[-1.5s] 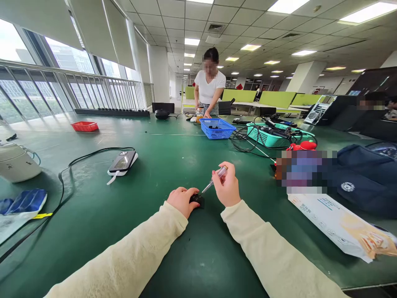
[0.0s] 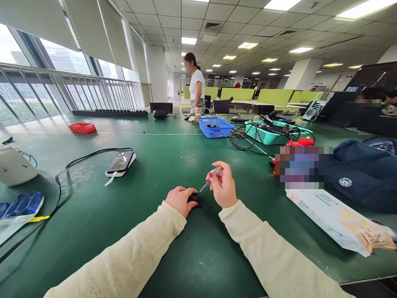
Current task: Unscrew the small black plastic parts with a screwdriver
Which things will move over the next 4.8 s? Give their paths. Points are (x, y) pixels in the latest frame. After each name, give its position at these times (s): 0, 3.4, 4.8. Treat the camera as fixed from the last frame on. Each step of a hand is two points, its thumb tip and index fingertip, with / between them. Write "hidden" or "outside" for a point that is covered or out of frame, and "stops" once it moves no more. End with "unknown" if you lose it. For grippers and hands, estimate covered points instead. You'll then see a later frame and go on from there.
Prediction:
left hand: (195, 202)/(197, 192) (138, 184)/(142, 162) (193, 201)/(198, 193)

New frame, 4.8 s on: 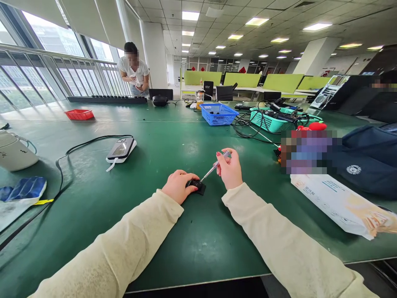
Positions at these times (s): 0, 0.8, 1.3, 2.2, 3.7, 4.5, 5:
right hand: (216, 151)/(222, 153) (219, 152)/(221, 147) (216, 152)/(223, 150) (218, 153)/(223, 150) (216, 152)/(219, 152) (210, 155)/(216, 157) (213, 159)/(215, 160)

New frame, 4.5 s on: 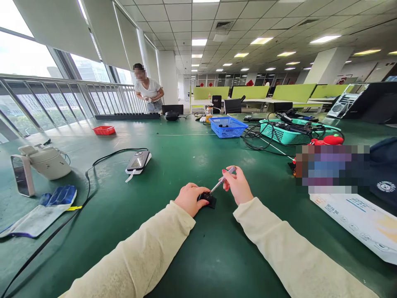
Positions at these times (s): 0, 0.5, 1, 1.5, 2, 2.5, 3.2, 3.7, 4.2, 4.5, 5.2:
silver screwdriver: (222, 180) (221, 181) (223, 182) (221, 185) (226, 183) (223, 180) (219, 178) (218, 179) (218, 180) (212, 186) (215, 183)
left hand: (206, 201)/(210, 192) (205, 200)/(209, 191) (206, 201)/(209, 191) (205, 203)/(209, 192) (206, 204)/(210, 191) (204, 200)/(207, 189) stops
right hand: (221, 168)/(227, 170) (224, 171)/(226, 173) (226, 174)/(228, 173) (223, 174)/(224, 175) (224, 168)/(230, 172) (220, 171)/(225, 171) (215, 176)/(215, 161) (215, 179)/(215, 163) (211, 182)/(215, 167) (204, 188)/(206, 177) (211, 180)/(217, 168)

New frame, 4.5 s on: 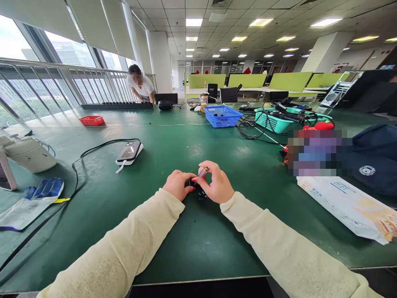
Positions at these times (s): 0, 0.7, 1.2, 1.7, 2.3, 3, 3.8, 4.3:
silver screwdriver: (202, 175) (205, 171) (202, 170) (206, 168) (209, 166) (207, 166) (210, 165) (215, 162)
left hand: (192, 189)/(196, 179) (191, 188)/(196, 177) (192, 186)/(196, 175) (190, 183)/(197, 174) (193, 183)/(198, 175) (190, 182)/(198, 175) (188, 179)/(197, 172) (175, 175)/(178, 170)
right hand: (194, 176)/(197, 166) (202, 169)/(207, 157) (200, 168)/(202, 158) (202, 168)/(204, 155) (207, 163)/(211, 152) (205, 165)/(207, 155) (209, 163)/(212, 153) (217, 159)/(223, 148)

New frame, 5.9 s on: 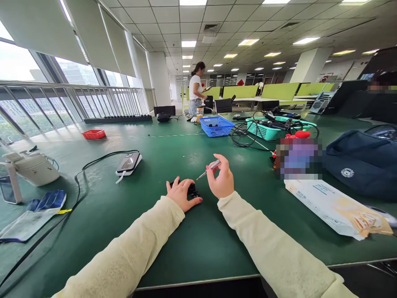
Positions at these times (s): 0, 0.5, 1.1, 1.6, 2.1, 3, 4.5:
black plastic part: (192, 191) (189, 191) (163, 190) (112, 199) (113, 200) (112, 196) (110, 198)
left hand: (200, 199)/(194, 185) (196, 193)/(193, 185) (164, 194)/(165, 186) (113, 198)/(113, 190) (116, 198)/(118, 194) (109, 189)/(109, 187) (98, 201)/(95, 197)

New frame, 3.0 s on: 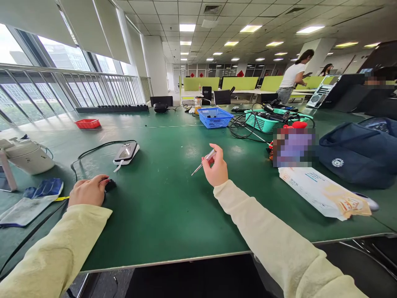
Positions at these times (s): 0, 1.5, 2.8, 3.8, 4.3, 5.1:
black plastic part: hidden hidden (109, 183) (111, 185) (113, 180) (194, 184)
left hand: (106, 177)/(106, 176) (96, 189)/(92, 186) (114, 183)/(112, 178) (113, 182)/(112, 173) (116, 178)/(115, 172) (196, 190)/(198, 174)

